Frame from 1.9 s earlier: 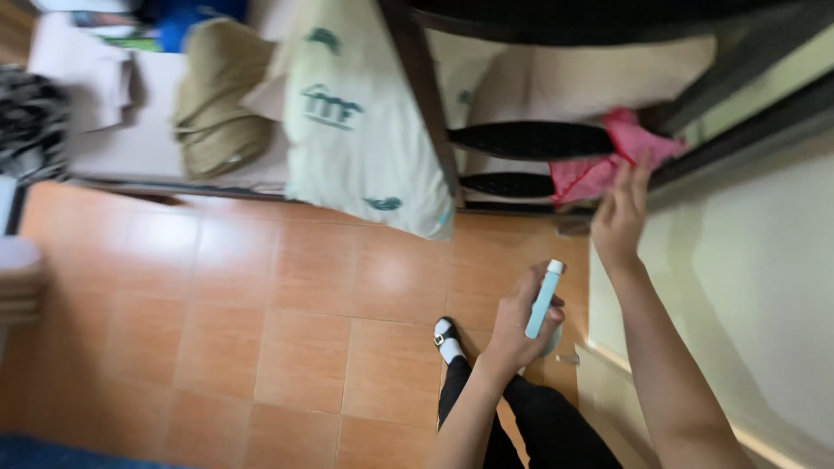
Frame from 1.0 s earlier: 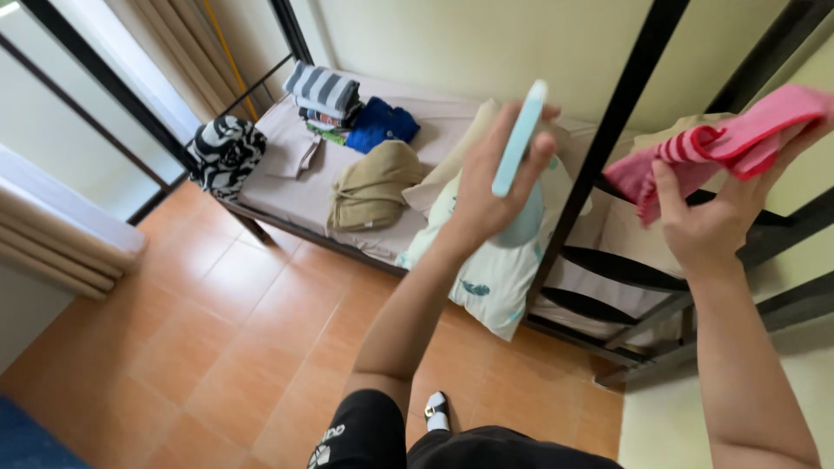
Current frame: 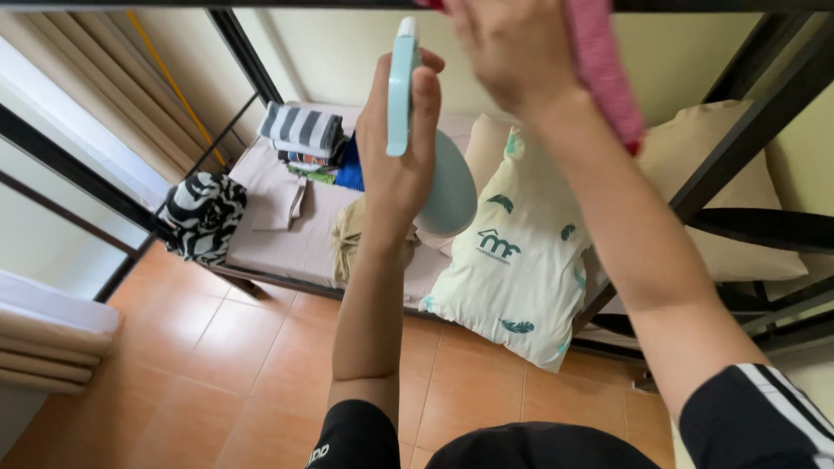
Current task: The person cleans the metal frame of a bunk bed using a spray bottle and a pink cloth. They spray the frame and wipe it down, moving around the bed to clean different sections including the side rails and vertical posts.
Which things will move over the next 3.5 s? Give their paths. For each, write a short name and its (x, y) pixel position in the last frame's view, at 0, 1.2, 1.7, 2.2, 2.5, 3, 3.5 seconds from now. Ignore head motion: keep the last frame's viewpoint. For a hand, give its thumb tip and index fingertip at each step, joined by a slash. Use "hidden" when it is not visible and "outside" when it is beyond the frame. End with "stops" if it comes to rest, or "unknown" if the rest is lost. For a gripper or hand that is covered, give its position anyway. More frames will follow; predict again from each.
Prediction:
light blue spray bottle: (426, 150) (170, 40) (99, 35) (102, 41) (96, 55) (54, 25) outside
pink cloth with red trim: (589, 52) outside outside outside outside outside outside
left hand: (423, 68)/(432, 66) outside outside outside outside/(114, 1) outside outside
right hand: (453, 9)/(459, 10) outside unknown

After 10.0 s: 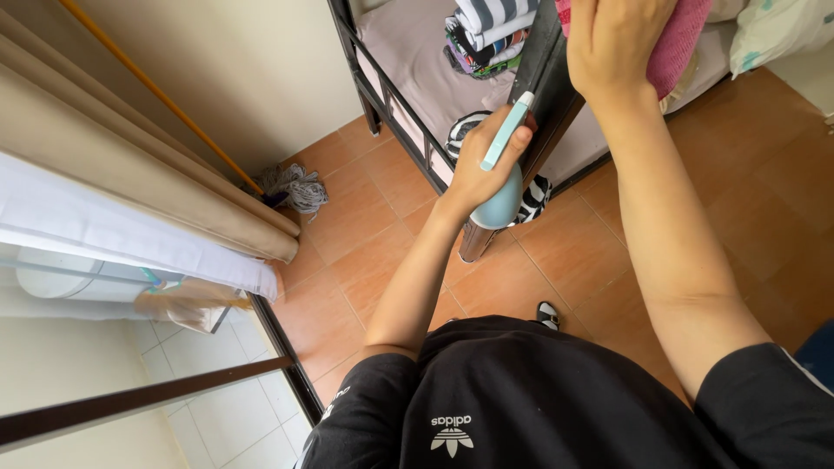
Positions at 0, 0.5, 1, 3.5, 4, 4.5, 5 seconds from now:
light blue spray bottle: (500, 176) (493, 179) (492, 185) outside outside outside outside
pink cloth with red trim: hidden (547, 138) (615, 67) hidden outside outside outside
left hand: (529, 129)/(528, 128) (506, 140)/(507, 130) (502, 146)/(505, 135) outside outside outside outside

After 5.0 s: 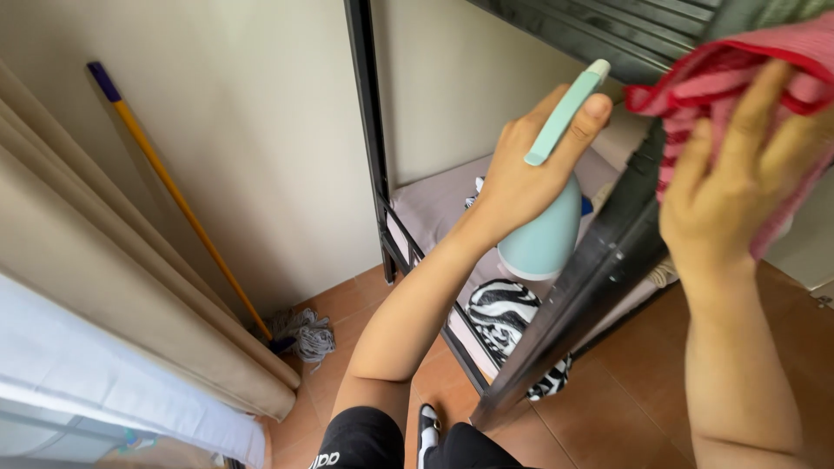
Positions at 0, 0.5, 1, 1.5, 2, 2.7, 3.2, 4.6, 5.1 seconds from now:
light blue spray bottle: (547, 193) (469, 153) (379, 96) (368, 90) (379, 81) (358, 62) (339, 31) (322, 84) (317, 106)
pink cloth with red trim: (743, 117) (633, 135) (505, 97) (582, 158) (556, 123) (523, 79) (446, 29) hidden (383, 119)
left hand: (600, 102)/(589, 124) (504, 96)/(529, 112) (392, 62)/(421, 58) (378, 65)/(411, 66) (388, 44)/(419, 51) (367, 9)/(394, 34) outside/(367, 4) (333, 46)/(348, 66) (327, 79)/(339, 91)
right hand: (698, 137)/(769, 74) (605, 148)/(655, 104) (482, 83)/(488, 45) (597, 104)/(596, 82) unknown

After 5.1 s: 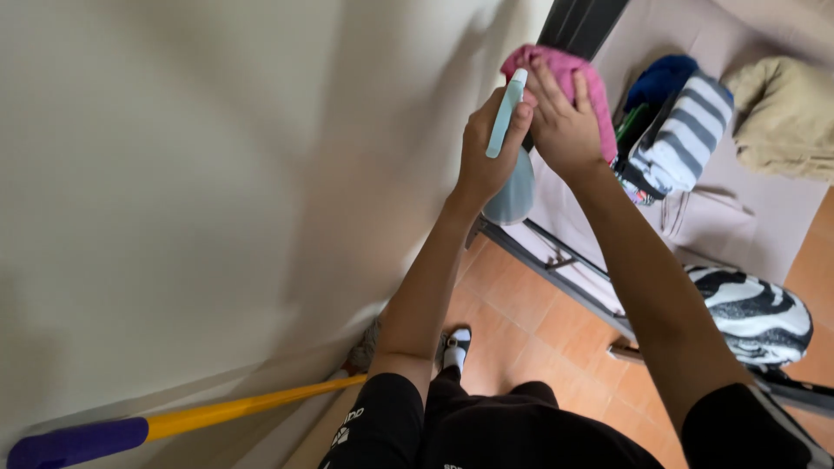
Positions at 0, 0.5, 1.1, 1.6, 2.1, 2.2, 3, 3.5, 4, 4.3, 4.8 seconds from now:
light blue spray bottle: (508, 159) (501, 184) (481, 192) (471, 215) (472, 222) (472, 225) (479, 257) (505, 267) (584, 287) (592, 287) (642, 324)
pink cloth with red trim: (569, 91) (590, 73) (617, 50) (513, 144) (522, 104) (506, 135) (564, 217) (568, 228) (681, 303) (646, 260) (735, 351)
left hand: (527, 101)/(531, 102) (516, 134)/(519, 132) (498, 156)/(494, 148) (483, 182)/(482, 175) (485, 192)/(483, 185) (485, 197)/(483, 190) (498, 220)/(495, 229) (524, 241)/(521, 239) (608, 264)/(600, 262) (611, 263)/(604, 262) (673, 314)/(660, 307)

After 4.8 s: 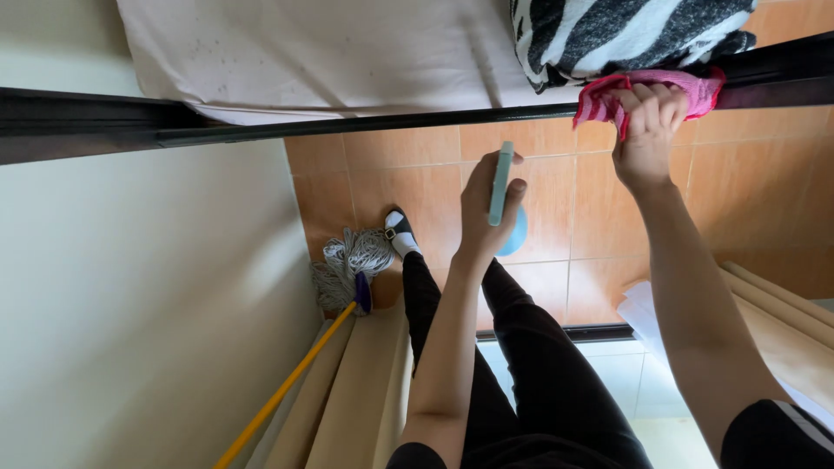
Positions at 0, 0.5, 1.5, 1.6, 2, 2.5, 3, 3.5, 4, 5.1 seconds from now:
light blue spray bottle: (506, 211) (537, 215) (536, 201) (531, 201) (517, 190) (517, 194) (506, 195) (500, 197) (493, 195) (558, 388)
pink cloth with red trim: (648, 98) (537, 99) (568, 101) (553, 106) (594, 108) (580, 112) (603, 118) (513, 111) (522, 136) (639, 325)
left hand: (526, 177)/(516, 160) (543, 175)/(544, 160) (550, 168)/(544, 163) (543, 171)/(537, 164) (531, 162)/(527, 161) (524, 162)/(523, 165) (512, 167)/(511, 168) (505, 177)/(502, 168) (492, 173)/(489, 163) (578, 357)/(557, 338)
right hand: (613, 114)/(613, 95) (492, 123)/(478, 96) (545, 116)/(543, 94) (528, 117)/(529, 99) (568, 121)/(577, 98) (548, 130)/(550, 112) (583, 121)/(576, 112) (532, 106)/(535, 95) (530, 140)/(541, 126) (659, 320)/(661, 317)

